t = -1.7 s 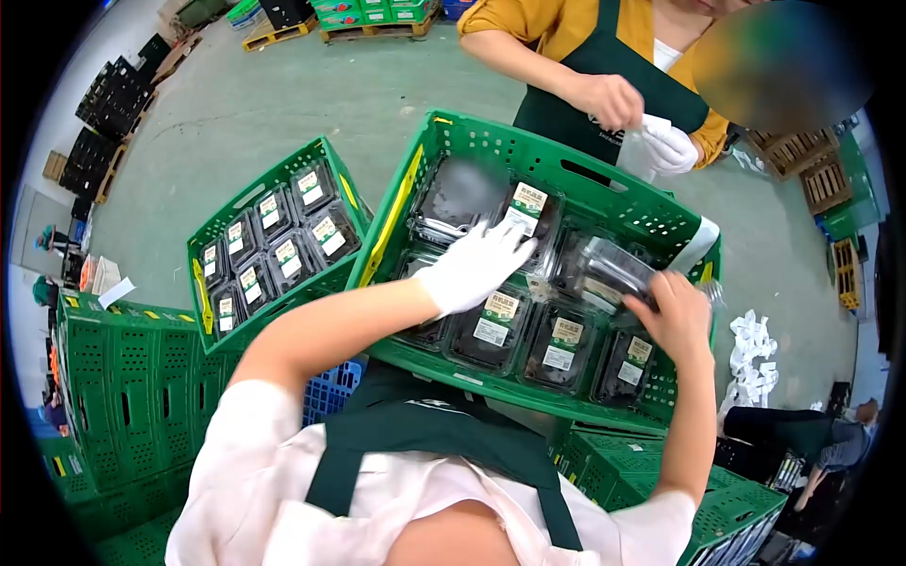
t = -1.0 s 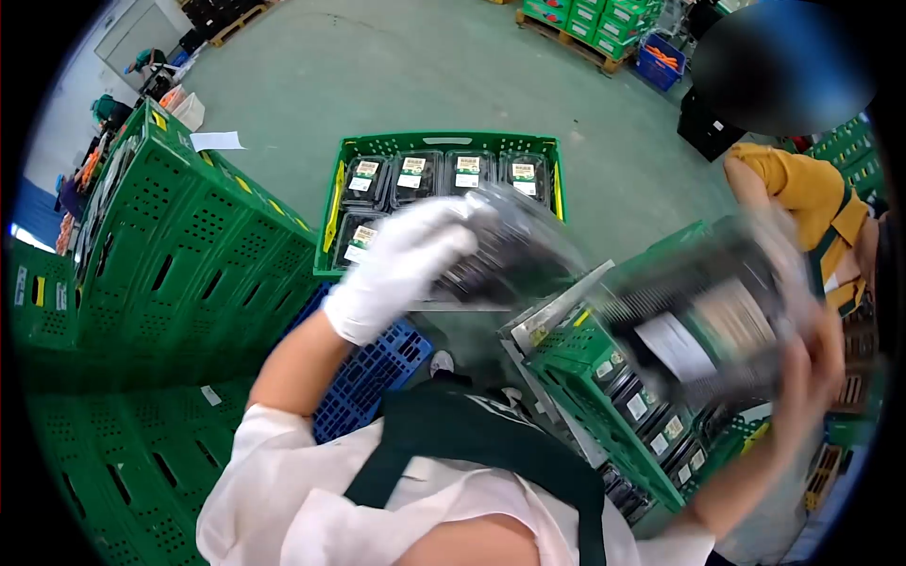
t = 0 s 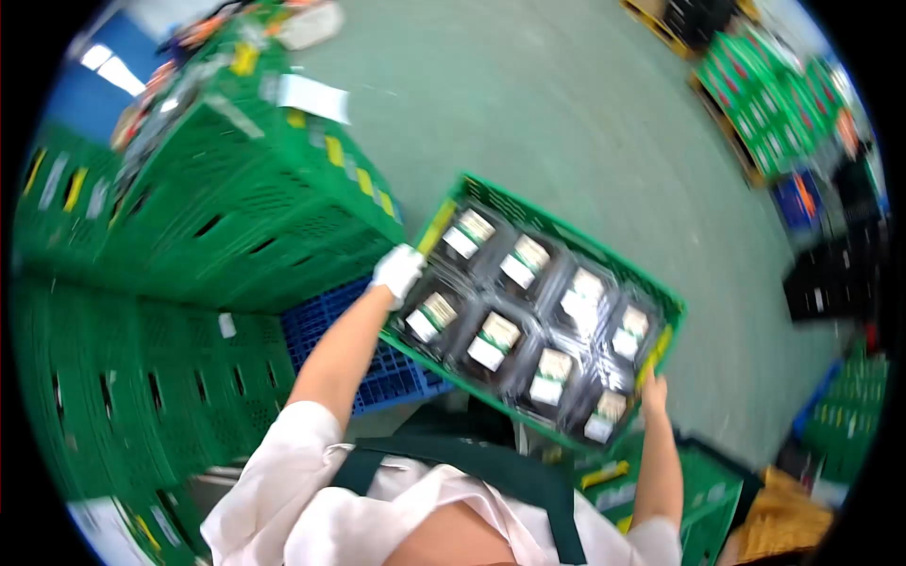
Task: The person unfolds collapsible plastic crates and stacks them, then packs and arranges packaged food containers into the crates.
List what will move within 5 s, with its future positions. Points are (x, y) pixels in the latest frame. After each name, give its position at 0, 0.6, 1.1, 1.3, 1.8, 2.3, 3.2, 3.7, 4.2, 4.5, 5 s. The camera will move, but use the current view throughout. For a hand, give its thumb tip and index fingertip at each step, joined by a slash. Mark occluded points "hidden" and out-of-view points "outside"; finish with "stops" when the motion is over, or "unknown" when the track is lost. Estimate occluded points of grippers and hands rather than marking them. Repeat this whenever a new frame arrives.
green plastic crate: (535, 314) (478, 279) (102, 200) (87, 172) (77, 176) (72, 184) (76, 235) stops
left hand: (419, 271)/(419, 267) (217, 231)/(223, 242) unknown
right hand: (649, 364)/(645, 376) (798, 330)/(792, 314) unknown

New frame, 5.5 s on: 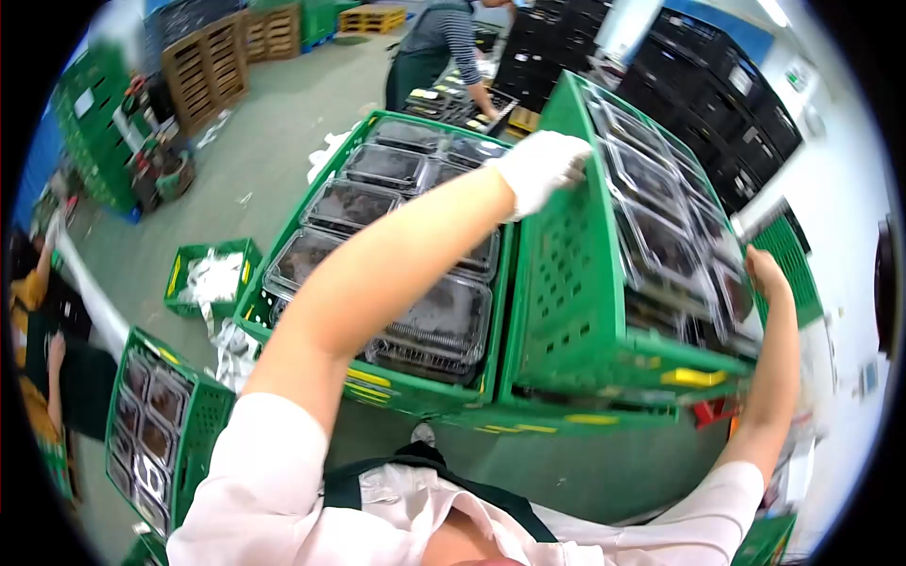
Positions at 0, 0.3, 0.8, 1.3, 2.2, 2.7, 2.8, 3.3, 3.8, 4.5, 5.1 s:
green plastic crate: (644, 248) (616, 260) (574, 186) (118, 380) (127, 445) (113, 449) stops
left hand: (590, 149)/(595, 163) (596, 148)/(594, 159) (470, 161)/(451, 158) unknown
right hand: (744, 245)/(746, 264) (730, 222)/(727, 240) (738, 119)/(735, 136) (116, 125)/(141, 132) (71, 388)/(75, 380) unknown

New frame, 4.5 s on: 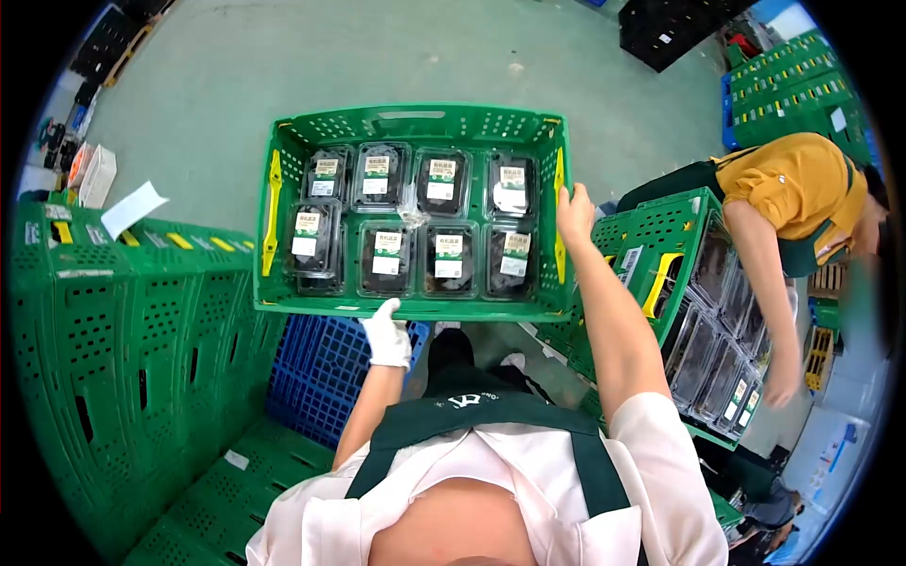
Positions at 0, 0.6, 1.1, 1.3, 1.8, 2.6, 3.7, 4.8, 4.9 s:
clear labeled food container: (311, 238) (342, 273) (325, 280) (333, 272) (366, 304) (538, 444) hidden hidden hidden
clear labeled food containers: hidden hidden (699, 360) (699, 360) (699, 360) (727, 392) (380, 273) hidden hidden
clear labeled food containers: hidden hidden (740, 403) (740, 403) (741, 407) (746, 397) (491, 261) hidden hidden
left hand: (396, 301)/(374, 285) (361, 267)/(322, 236) (315, 271)/(305, 246) (332, 287)/(333, 257) (698, 335)/(717, 318) (757, 389)/(750, 361) (384, 238)/(382, 219) (696, 373)/(725, 365) (709, 389)/(735, 383)
right hand: (562, 188)/(572, 184) (602, 203)/(604, 171) (669, 387)/(679, 368) (673, 413)/(687, 397) (752, 396)/(764, 386) (772, 393)/(786, 391) (485, 223)/(486, 206) (758, 309)/(763, 299) (760, 308)/(763, 296)

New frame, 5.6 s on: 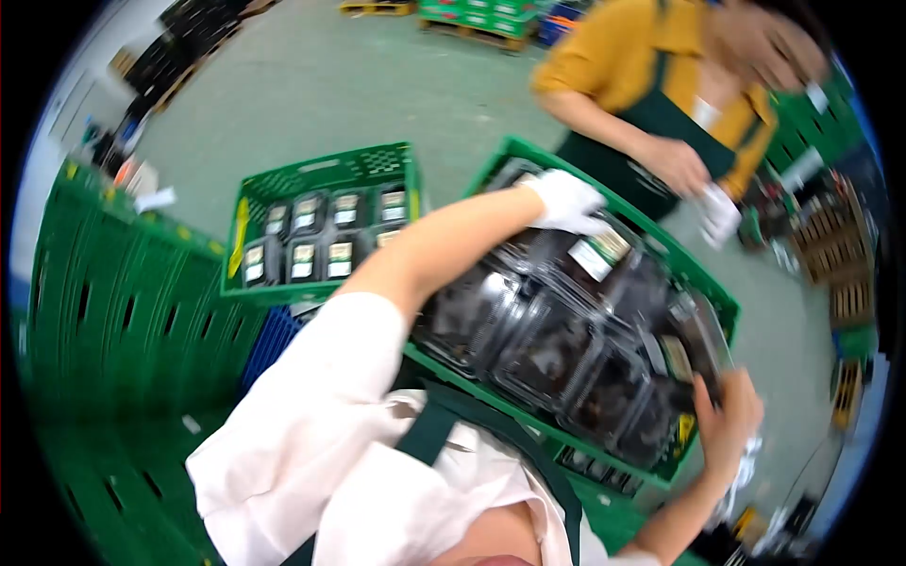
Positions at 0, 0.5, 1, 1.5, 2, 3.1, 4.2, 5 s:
clear labeled food containers: (566, 233) (343, 114) (282, 201) (338, 195) stops
clear labeled food containers: (687, 347) (623, 155) (351, 195) hidden hidden hidden (359, 197) (359, 197)
clear labeled food containers: (507, 333) (507, 333) (507, 333) (507, 333) (507, 333) (507, 333) (453, 258) (277, 258)
clear labeled food containers: (626, 403) (626, 403) (626, 403) (626, 403) (632, 408) (628, 404) (735, 441) (362, 255)
left hand: (602, 234)/(592, 208) (303, 91)/(282, 87) (285, 185)/(282, 181) (292, 210)/(289, 189) (308, 178)/(311, 156) (413, 302)/(446, 293) (526, 312)/(517, 285) (285, 233)/(285, 224)
right hand: (699, 383)/(720, 389) (721, 142)/(743, 117) (336, 177)/(348, 170) (331, 167)/(337, 161) (644, 409)/(671, 395) (640, 378)/(665, 379) (751, 533)/(782, 537) (342, 236)/(357, 226)

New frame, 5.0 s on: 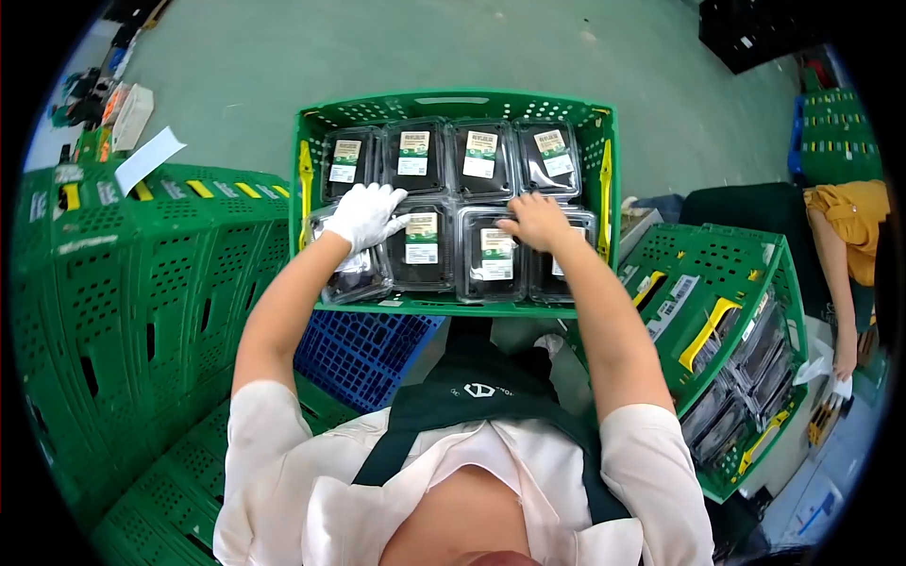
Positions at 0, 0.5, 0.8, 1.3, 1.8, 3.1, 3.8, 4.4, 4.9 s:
clear labeled food containers: (749, 331) (749, 331) (749, 331) (749, 331) (744, 319) (704, 499) (348, 422) (378, 150) (425, 153)
clear labeled food containers: (771, 390) (771, 390) (771, 390) (771, 390) (771, 390) (764, 377) (745, 409) (526, 154) (558, 162)
left hand: (406, 216)/(399, 196) (350, 238)/(338, 205) (337, 223)/(324, 189) (726, 391)/(761, 363) (768, 343)/(778, 301) outside (343, 488)/(318, 519) (394, 113)/(359, 108) (379, 159)/(371, 125)
right hand: (500, 226)/(515, 207) (626, 350)/(648, 322) (730, 464)/(742, 460) (771, 451)/(775, 449) (769, 450)/(765, 444) (782, 407)/(790, 396) (767, 434)/(777, 437) (530, 119)/(554, 103) (586, 134)/(586, 110)

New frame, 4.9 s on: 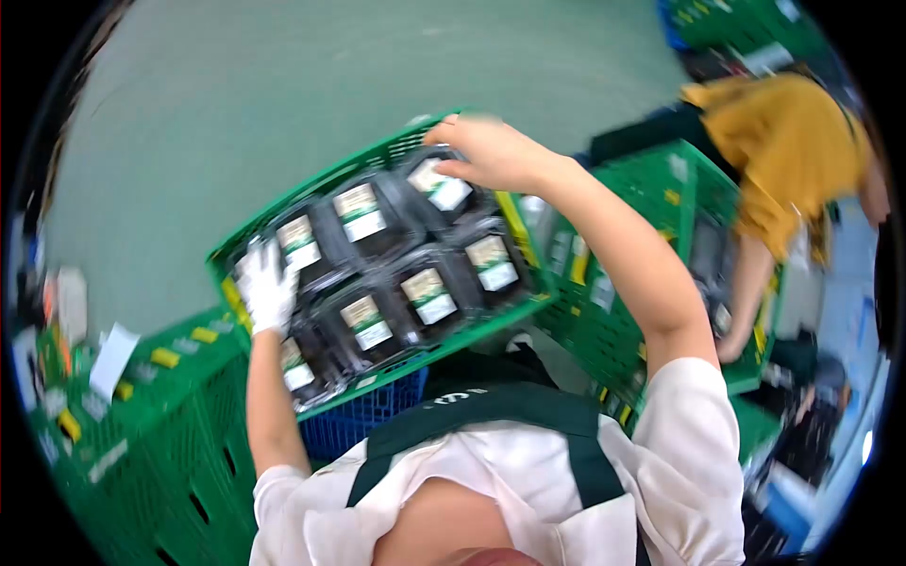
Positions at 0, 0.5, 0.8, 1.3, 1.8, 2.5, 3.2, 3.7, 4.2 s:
green plastic crate: (382, 266) (382, 266) (382, 266) (382, 266) (382, 266) (367, 275) (208, 507) hidden hidden
clear labeled food containers: (328, 233) (284, 244) (284, 244) (284, 244) (284, 244) hidden hidden hidden hidden
clear labeled food containers: hidden (749, 355) (713, 333) (733, 353) (499, 444) (462, 262) hidden hidden hidden
left hand: (291, 268)/(269, 241) (347, 250)/(318, 214) (471, 342)/(450, 306) (379, 475)/(350, 468) (295, 448)/(276, 436) (264, 356)/(263, 353) outside unknown
right hand: (440, 170)/(432, 144) (773, 371)/(774, 360) (718, 320)/(726, 293) (746, 359)/(761, 355) (522, 473)/(580, 434) (497, 174)/(524, 175) (488, 123)/(495, 150) unknown

